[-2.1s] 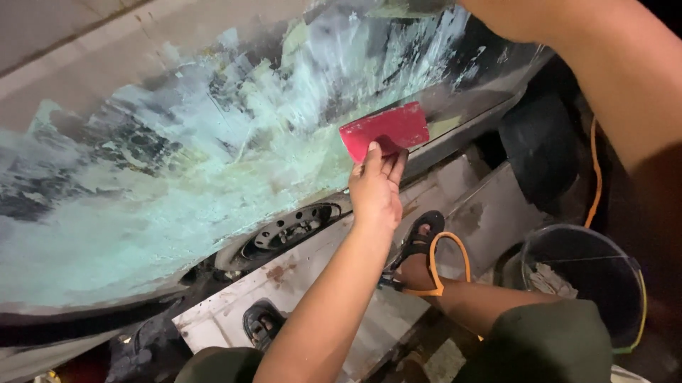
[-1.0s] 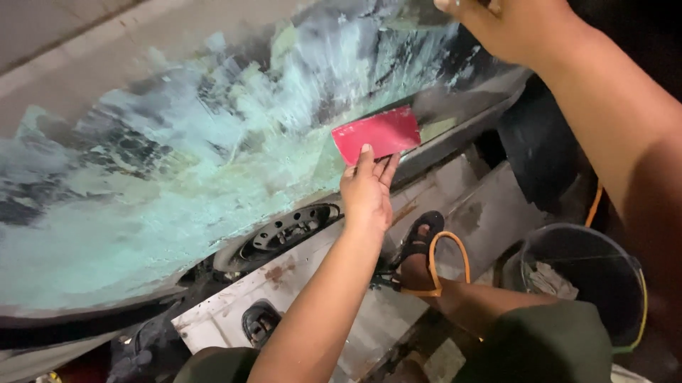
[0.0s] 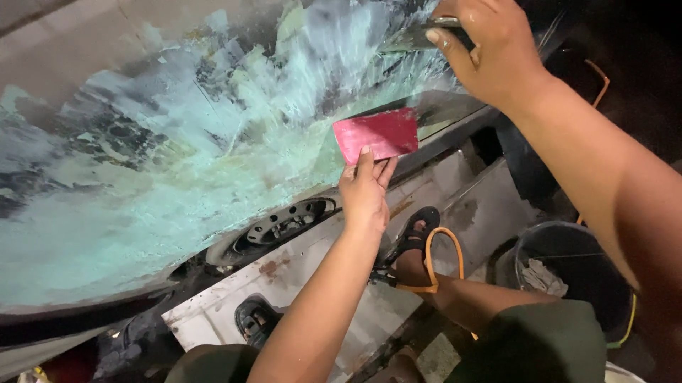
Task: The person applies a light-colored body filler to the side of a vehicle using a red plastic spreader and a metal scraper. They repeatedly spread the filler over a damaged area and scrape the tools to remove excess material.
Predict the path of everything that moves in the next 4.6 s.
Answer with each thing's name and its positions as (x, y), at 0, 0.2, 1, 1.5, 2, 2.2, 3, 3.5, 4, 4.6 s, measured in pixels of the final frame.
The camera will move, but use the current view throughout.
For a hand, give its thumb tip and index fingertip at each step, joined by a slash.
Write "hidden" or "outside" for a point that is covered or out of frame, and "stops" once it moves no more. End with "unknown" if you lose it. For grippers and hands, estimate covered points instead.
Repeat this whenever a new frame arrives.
red plastic spreader: (375, 135) (374, 134) (346, 232) (339, 263) (384, 295) (385, 294) (349, 298) (335, 301) (354, 292) (346, 313)
metal scraper: (416, 37) (414, 54) (372, 245) (422, 281) (414, 264) (414, 264) (379, 311) (432, 289) (427, 286) (386, 321)
left hand: (365, 149)/(368, 152) (364, 148)/(369, 150) (331, 238)/(336, 240) (313, 270)/(319, 264) (374, 317)/(390, 292) (363, 321)/(387, 295) (333, 296)/(346, 279) (319, 322)/(335, 306) (338, 309)/(354, 285) (329, 303)/(340, 284)
right hand: (434, 34)/(438, 16) (429, 54)/(436, 37) (400, 262)/(378, 255) (444, 310)/(429, 298) (410, 272)/(414, 265) (413, 273)/(416, 264) (411, 368)/(377, 333) (445, 298)/(444, 282) (439, 284)/(434, 271) (411, 365)/(384, 341)

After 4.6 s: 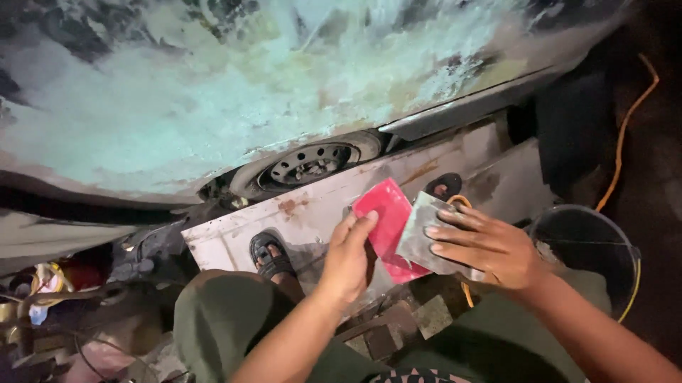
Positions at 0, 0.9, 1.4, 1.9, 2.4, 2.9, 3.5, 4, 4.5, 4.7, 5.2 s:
red plastic spreader: (390, 228) (429, 212) (430, 179) (379, 167) (405, 200) (383, 187) (409, 123) (431, 110) outside outside (385, 153)
metal scraper: (434, 234) (451, 189) (475, 177) (473, 184) (446, 195) (459, 164) outside (507, 81) (523, 142) (501, 167) (511, 16)
left hand: (377, 214)/(385, 203) (414, 232)/(440, 218) (411, 195)/(439, 188) (367, 174)/(372, 174) (398, 222)/(409, 199) (375, 194)/(379, 194) (390, 129)/(399, 131) (408, 110)/(415, 112) outside outside (377, 166)/(387, 167)
right hand: (453, 274)/(429, 251) (451, 199)/(451, 195) (482, 180)/(478, 178) (491, 190)/(490, 188) (457, 196)/(457, 195) (475, 170)/(475, 163) outside outside (527, 163)/(535, 164) (505, 181)/(506, 178) (520, 24)/(517, 25)

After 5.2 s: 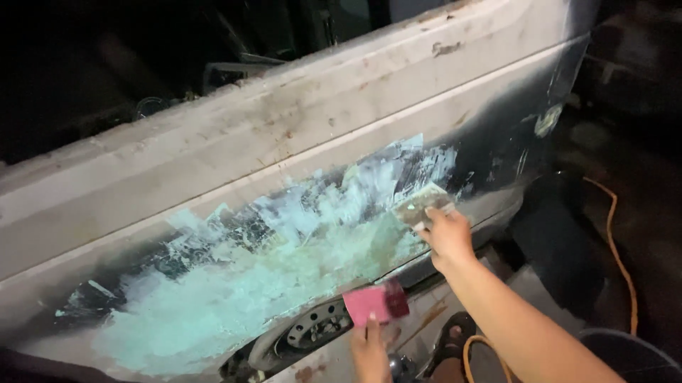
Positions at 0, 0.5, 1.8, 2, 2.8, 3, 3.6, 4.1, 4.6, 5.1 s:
red plastic spreader: (375, 303) (398, 322) (377, 330) (394, 331) (378, 362) (366, 359) (390, 345) (375, 350) (378, 367) (354, 331)
metal scraper: (423, 206) (409, 100) (422, 309) (420, 311) (395, 355) (420, 358) (428, 325) (429, 324) (412, 367) (432, 344)
left hand: (370, 315)/(380, 315) (390, 332)/(400, 330) (378, 348)/(382, 317) (382, 360)/(390, 326) (364, 351)/(377, 340) (343, 354)/(348, 348) (379, 369)/(386, 337) (366, 353)/(373, 348) (363, 357)/(368, 355) (346, 346)/(354, 335)
right hand: (429, 211)/(431, 209) (422, 122)/(415, 111) (441, 320)/(437, 310) (432, 322)/(433, 330) (422, 380)/(400, 361) outside/(428, 363) (442, 336)/(441, 340) (456, 335)/(447, 330) outside/(421, 370) (444, 349)/(440, 346)

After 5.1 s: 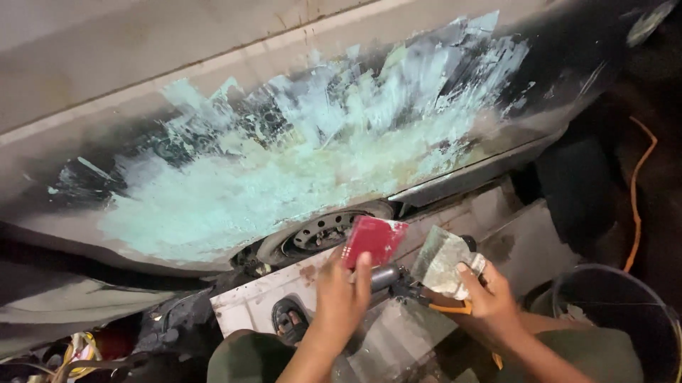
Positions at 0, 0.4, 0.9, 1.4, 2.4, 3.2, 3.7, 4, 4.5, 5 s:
red plastic spreader: (374, 243) (405, 261) (390, 244) (441, 211) outside (407, 205) (402, 224) (386, 249) (348, 268) (401, 282)
metal scraper: (445, 262) (438, 255) (464, 177) (443, 75) (535, 275) (477, 108) (554, 5) (460, 238) (411, 296) (427, 260)
left hand: (366, 256)/(373, 246) (380, 286)/(401, 252) (377, 243)/(384, 242) (422, 209)/(422, 205) (495, 29)/(499, 28) (396, 217)/(402, 217) (386, 230)/(387, 230) (371, 250)/(367, 237) (335, 273)/(339, 261) (373, 301)/(410, 281)
right hand: (458, 268)/(452, 265) (451, 258)/(453, 269) (481, 182)/(475, 180) (432, 83)/(468, 69) (550, 289)/(545, 283) (492, 107)/(486, 112) (588, 25)/(580, 49) (476, 253)/(462, 234) (433, 314)/(413, 295) (439, 279)/(431, 269)

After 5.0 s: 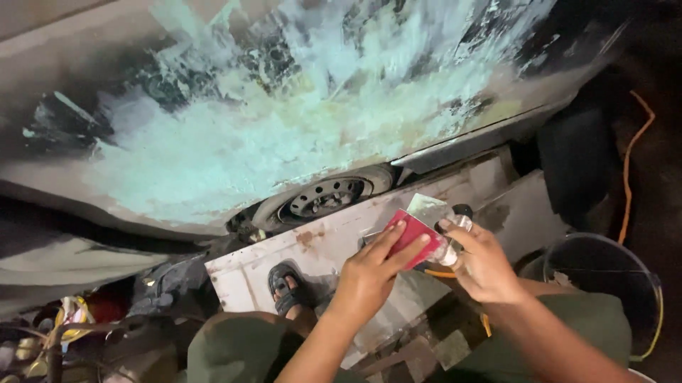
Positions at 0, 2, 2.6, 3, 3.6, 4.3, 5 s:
red plastic spreader: (409, 238) (438, 80) (421, 166) (431, 111) (414, 137) (382, 171) (443, 208)
metal scraper: (435, 218) hidden outside (537, 39) outside (439, 176) (473, 188)
left hand: (378, 258)/(420, 236) (430, 103)/(442, 120) (414, 181)/(416, 178) (424, 116)/(419, 125) (407, 139)/(410, 143) (376, 175)/(374, 172) (414, 234)/(443, 197)

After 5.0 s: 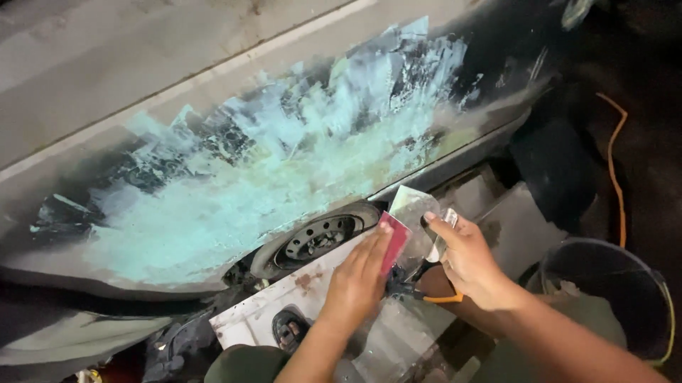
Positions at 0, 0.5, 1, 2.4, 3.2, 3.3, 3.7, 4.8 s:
red plastic spreader: (392, 242) (386, 271) (370, 261) (305, 230) (365, 221) (369, 218) (391, 179) (388, 269)
metal scraper: (419, 219) (398, 235) (422, 261) (425, 248) (404, 76) (422, 35) (489, 115) (467, 266)
left hand: (374, 268)/(388, 232) (365, 265)/(376, 268) (354, 265)/(363, 264) (290, 241)/(294, 226) (350, 227)/(356, 221) (354, 227)/(363, 223) (380, 183)/(387, 186) (383, 288)/(390, 267)
right hand: (429, 214)/(429, 223) (439, 244)/(418, 226) (452, 290)/(428, 273) (442, 257)/(440, 252) (419, 85)/(411, 61) (427, 32)/(423, 19) (516, 140)/(505, 125) (483, 282)/(481, 274)

